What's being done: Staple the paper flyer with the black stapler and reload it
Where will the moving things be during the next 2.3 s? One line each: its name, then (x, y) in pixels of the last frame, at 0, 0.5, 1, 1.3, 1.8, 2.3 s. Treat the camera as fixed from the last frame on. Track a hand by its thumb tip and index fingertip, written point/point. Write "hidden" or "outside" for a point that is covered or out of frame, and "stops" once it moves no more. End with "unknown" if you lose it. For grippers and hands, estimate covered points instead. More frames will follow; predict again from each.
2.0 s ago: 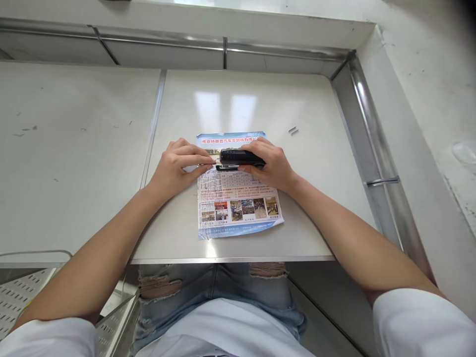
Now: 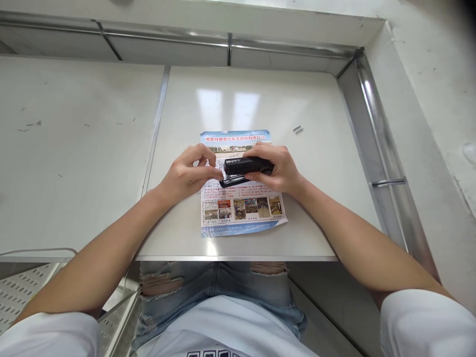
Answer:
black stapler: (246, 170) (244, 170) (242, 171) (238, 173) (277, 130) (297, 132)
left hand: (220, 172)/(220, 176) (220, 170)/(219, 174) (219, 169)/(215, 176) (220, 169)/(209, 176) (221, 166)/(226, 152) (218, 171)/(222, 154)
right hand: (244, 176)/(242, 164) (242, 177)/(239, 164) (241, 179)/(239, 165) (238, 181)/(237, 168) (272, 136)/(277, 126) (292, 137)/(295, 128)

